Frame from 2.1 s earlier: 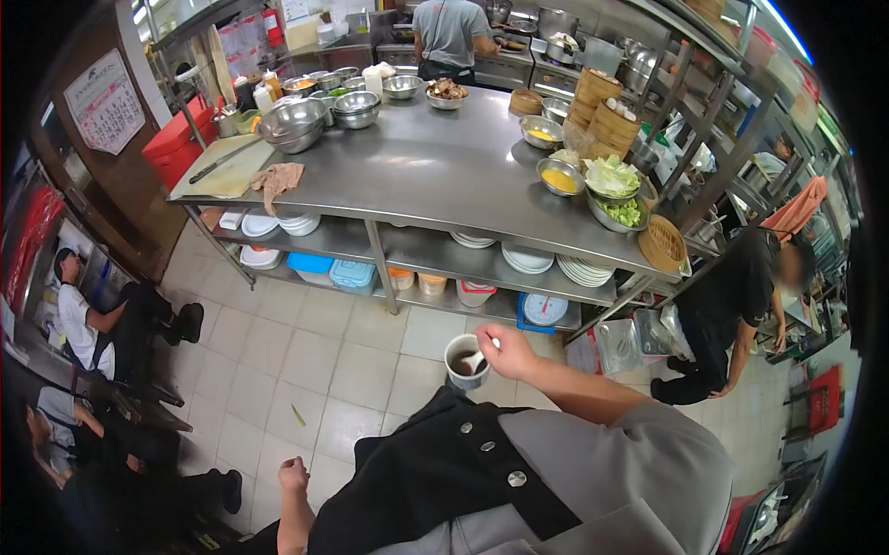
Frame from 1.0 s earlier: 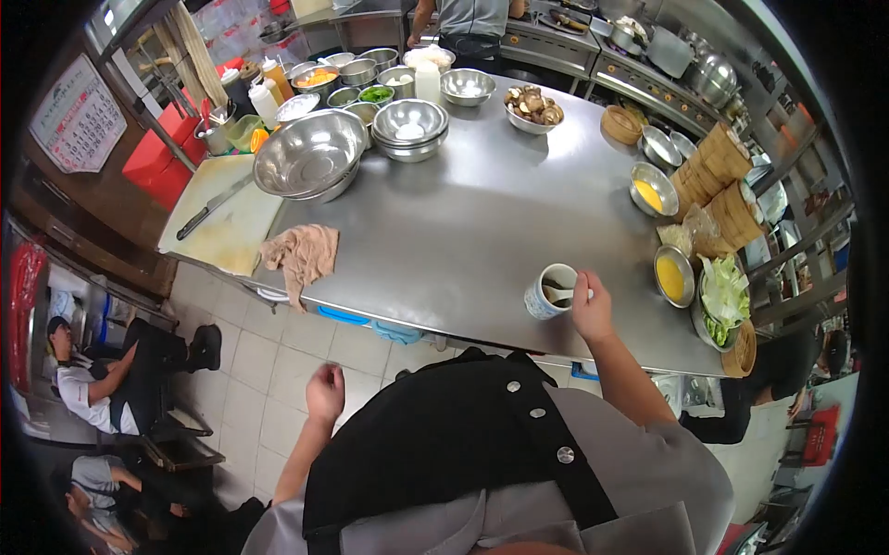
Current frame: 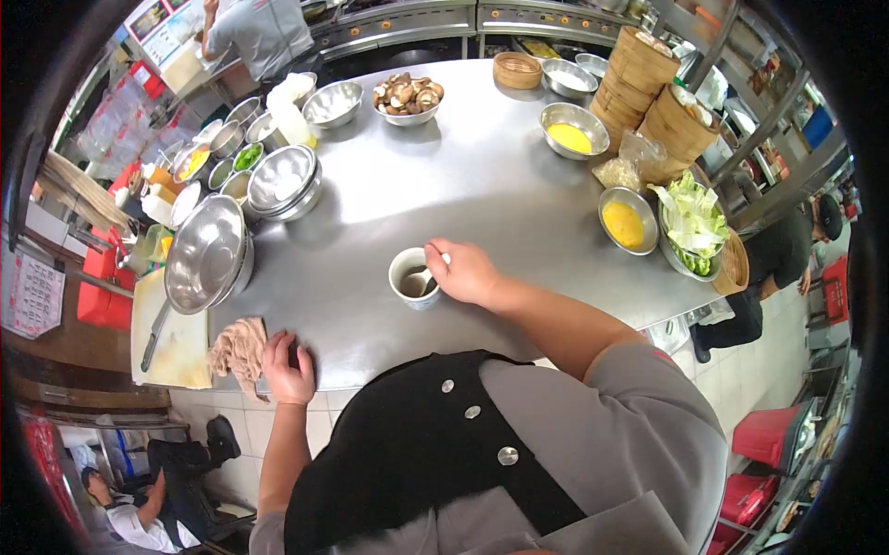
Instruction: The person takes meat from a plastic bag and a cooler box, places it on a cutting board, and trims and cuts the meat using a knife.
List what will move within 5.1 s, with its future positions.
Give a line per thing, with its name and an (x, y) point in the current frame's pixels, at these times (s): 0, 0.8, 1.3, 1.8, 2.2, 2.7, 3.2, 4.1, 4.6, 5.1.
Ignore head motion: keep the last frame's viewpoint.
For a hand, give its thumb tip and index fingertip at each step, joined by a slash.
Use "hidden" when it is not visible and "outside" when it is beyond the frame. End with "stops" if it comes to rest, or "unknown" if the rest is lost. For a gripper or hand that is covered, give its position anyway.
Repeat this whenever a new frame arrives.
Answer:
left hand: (300, 350)/(291, 338) (255, 318)/(239, 319) (268, 325)/(255, 324) (268, 326)/(255, 324) (268, 326)/(254, 323) (269, 326)/(254, 323) (269, 327)/(255, 323) (274, 333)/(261, 320) (264, 341)/(253, 323) (266, 338)/(257, 321)
right hand: (430, 251)/(430, 249) (423, 249)/(424, 250) (425, 250)/(425, 245) (424, 249)/(425, 249) (424, 247)/(426, 249) (425, 248)/(426, 245) (421, 251)/(426, 247) (418, 244)/(437, 240) (326, 142)/(343, 134) (270, 118)/(293, 104)

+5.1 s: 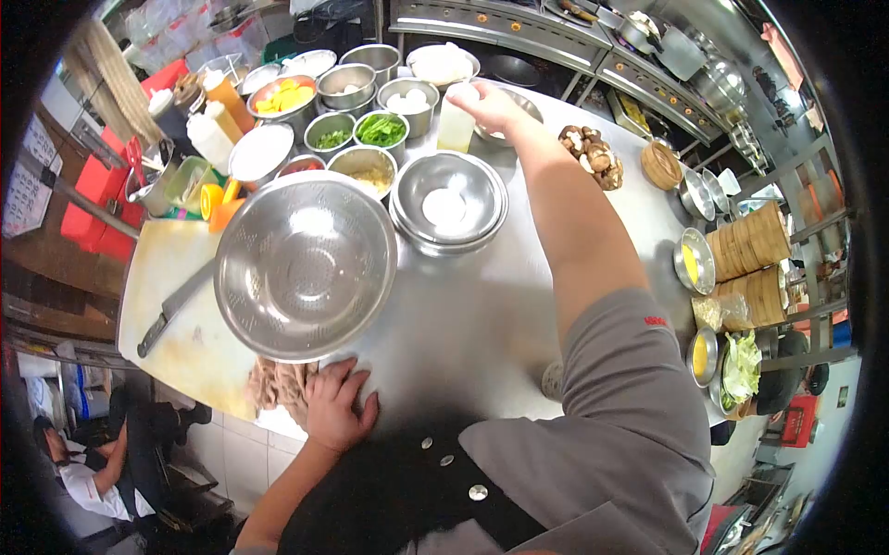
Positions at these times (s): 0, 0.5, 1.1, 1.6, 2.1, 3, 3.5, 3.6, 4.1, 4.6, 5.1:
translucent white squeeze bottle: (456, 121) (425, 132) stops
small steel bowl: (443, 72) (443, 72) (443, 72) (445, 68) (450, 71) (457, 61) (344, 67) (260, 130) (155, 363) (169, 348) (179, 336)
clear plastic bag of raw meat: (440, 62) (440, 62) (440, 62) (436, 65) (441, 64) (441, 47) (318, 43) (233, 94) (137, 345) (163, 341) (166, 331)
left hand: (372, 397)/(365, 375) (371, 398)/(365, 374) (368, 400)/(365, 374) (368, 402)/(364, 374) (367, 403)/(364, 374) (366, 399)/(363, 371) (367, 405)/(358, 383) (367, 407)/(357, 386) (257, 498)/(250, 487) (240, 509)/(239, 506) (226, 507)/(227, 508)
right hand: (446, 98)/(465, 91) (475, 107)/(491, 106) (472, 91)/(475, 84) (447, 90)/(452, 68) (465, 88)/(459, 81) (459, 80)/(459, 71) (390, 82)/(384, 68) (311, 138)/(298, 122) (177, 384)/(171, 377) (175, 355)/(161, 320) (181, 345)/(176, 312)

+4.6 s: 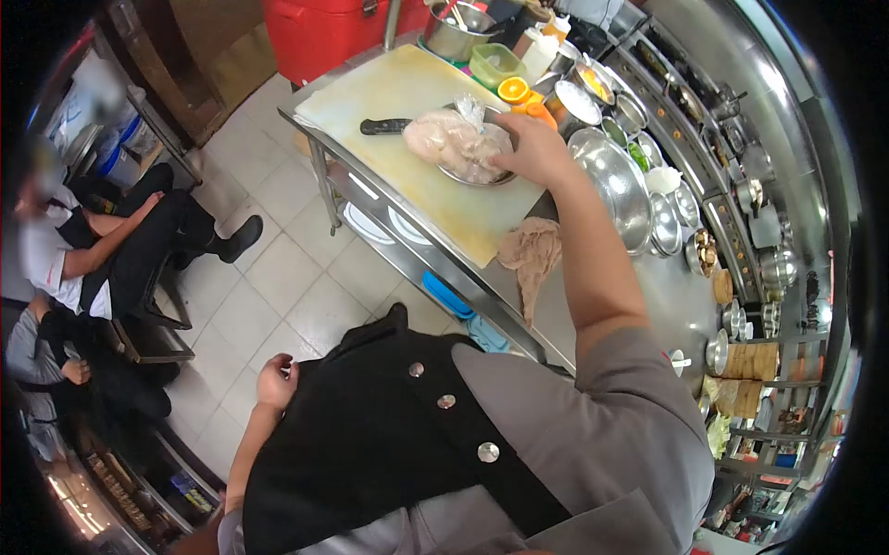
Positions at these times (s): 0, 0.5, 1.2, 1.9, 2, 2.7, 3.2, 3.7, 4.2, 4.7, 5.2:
clear plastic bag of raw meat: (453, 142) (447, 136) (482, 122) (469, 125) (471, 124) (502, 83) (497, 106) (489, 103) (494, 109) (517, 126) (527, 131)
red cooler box lid: (333, 7) (333, 7) (333, 7) (333, 7) (333, 7) outside outside outside outside outside outside
left hand: (295, 365)/(289, 360) (255, 356)/(247, 357) (199, 289)/(195, 291) (228, 134)/(227, 138) (235, 95)/(237, 98) outside outside outside outside outside outside
right hand: (494, 163)/(502, 130) (476, 160)/(489, 136) (465, 146)/(508, 150) (481, 127)/(497, 139) (489, 124)/(494, 131) (547, 59)/(547, 83) (523, 93)/(521, 113) (513, 82)/(518, 103) (522, 90)/(517, 106) (550, 106)/(544, 123) (560, 112)/(555, 124)

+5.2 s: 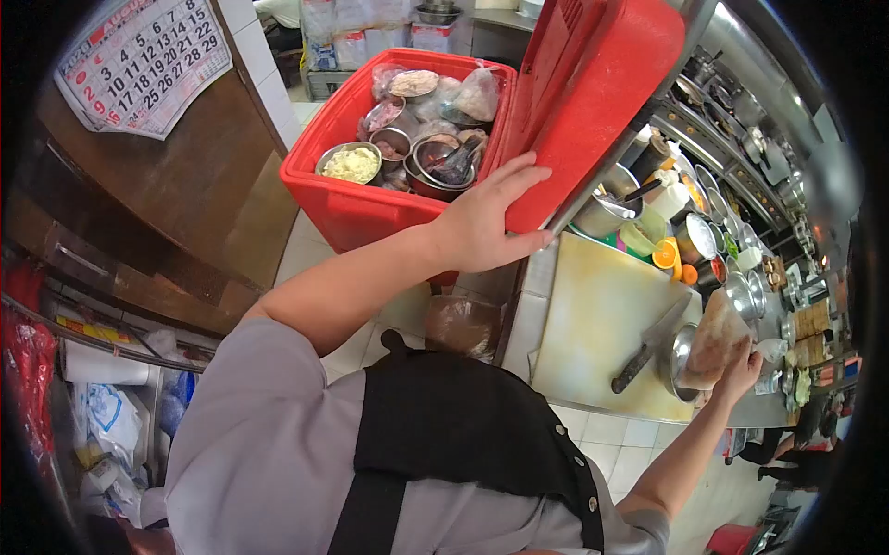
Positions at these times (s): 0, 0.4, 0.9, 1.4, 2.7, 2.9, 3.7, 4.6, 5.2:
clear plastic bag of raw meat: (717, 337) (716, 332) (637, 299) (581, 236) (369, 108) stops
red cooler box lid: (590, 104) (577, 150) stops
steel bowl of pink raw meat: (383, 114) (383, 114) (376, 106) (390, 117) (367, 96) (384, 98) (388, 93) (402, 84) (402, 84)
left hand: (543, 238)/(546, 175) (440, 199)/(442, 185) (365, 119)/(363, 130) (379, 132)/(378, 136) (392, 121)/(390, 126) (392, 119)/(388, 128) (419, 105)/(418, 105) (471, 141)/(471, 138) (480, 142)/(470, 139)
right hand: (747, 337)/(743, 343) (757, 330)/(751, 331) (705, 289)/(712, 295) (649, 203)/(662, 200) (367, 83)/(375, 83) (375, 67)/(381, 70) (443, 202)/(445, 196) (438, 183)/(440, 181) (437, 189)/(440, 187)

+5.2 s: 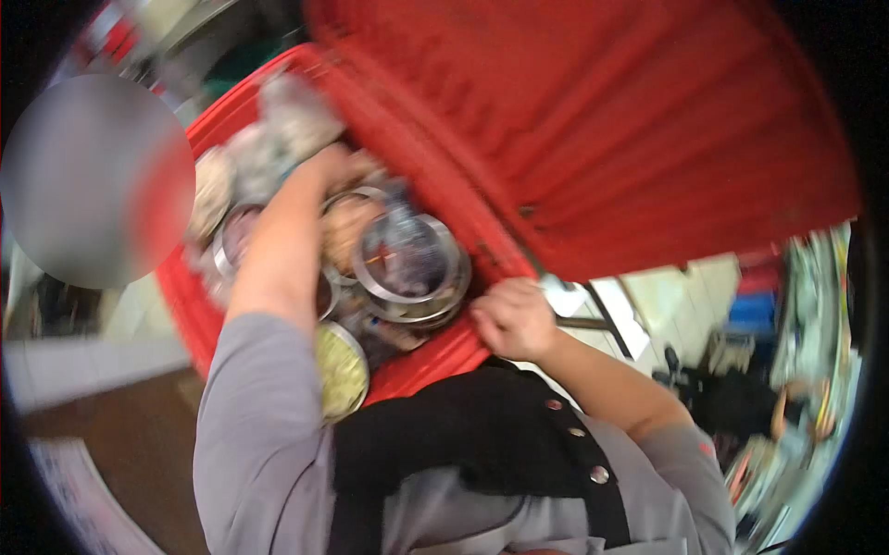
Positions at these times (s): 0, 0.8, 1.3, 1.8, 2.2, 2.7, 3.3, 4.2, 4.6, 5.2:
left hand: (369, 170)/(346, 174) (345, 170)/(344, 164) (339, 173)/(332, 164) (361, 171)/(365, 156) (369, 174)/(361, 158) (359, 163)/(344, 158) (352, 182)/(346, 167) (363, 166)/(355, 156) (352, 165)/(346, 158) (358, 168)/(354, 156)

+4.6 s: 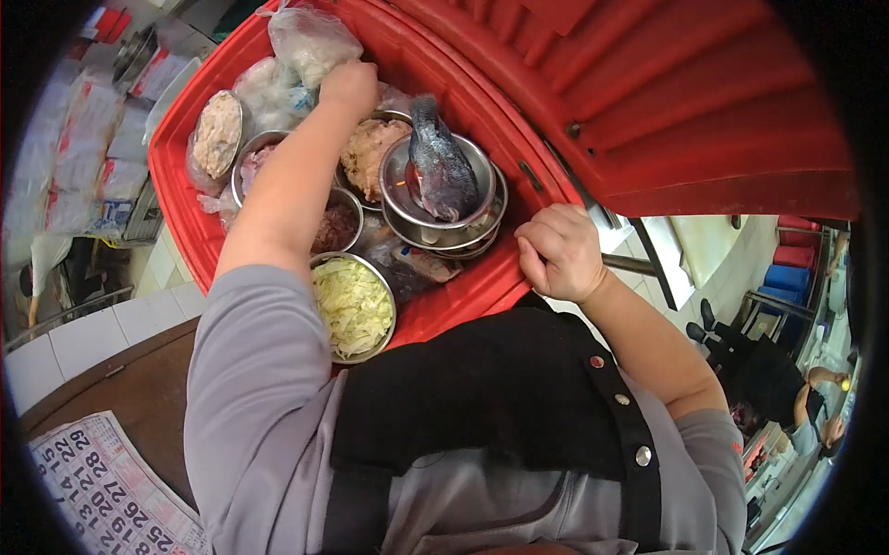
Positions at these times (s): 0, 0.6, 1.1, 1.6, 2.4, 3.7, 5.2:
small steel bowl: hidden hidden hidden hidden (813, 236) (772, 168) (760, 124)
piece of raw chicken: hidden (380, 87) (394, 82) (394, 82) (628, 305) (721, 270) (720, 217)
left hand: (373, 87)/(366, 80) (380, 89)/(374, 77) (392, 86)/(381, 78) (344, 57)/(347, 44) (618, 337)/(621, 276) (725, 279)/(718, 254) (727, 210)/(713, 205)
right hand: (524, 241)/(527, 239) (527, 246)/(531, 242) (527, 243)/(533, 240) (526, 246)/(534, 244) (634, 321)/(626, 287) (760, 179)/(753, 185) (757, 167)/(748, 168)

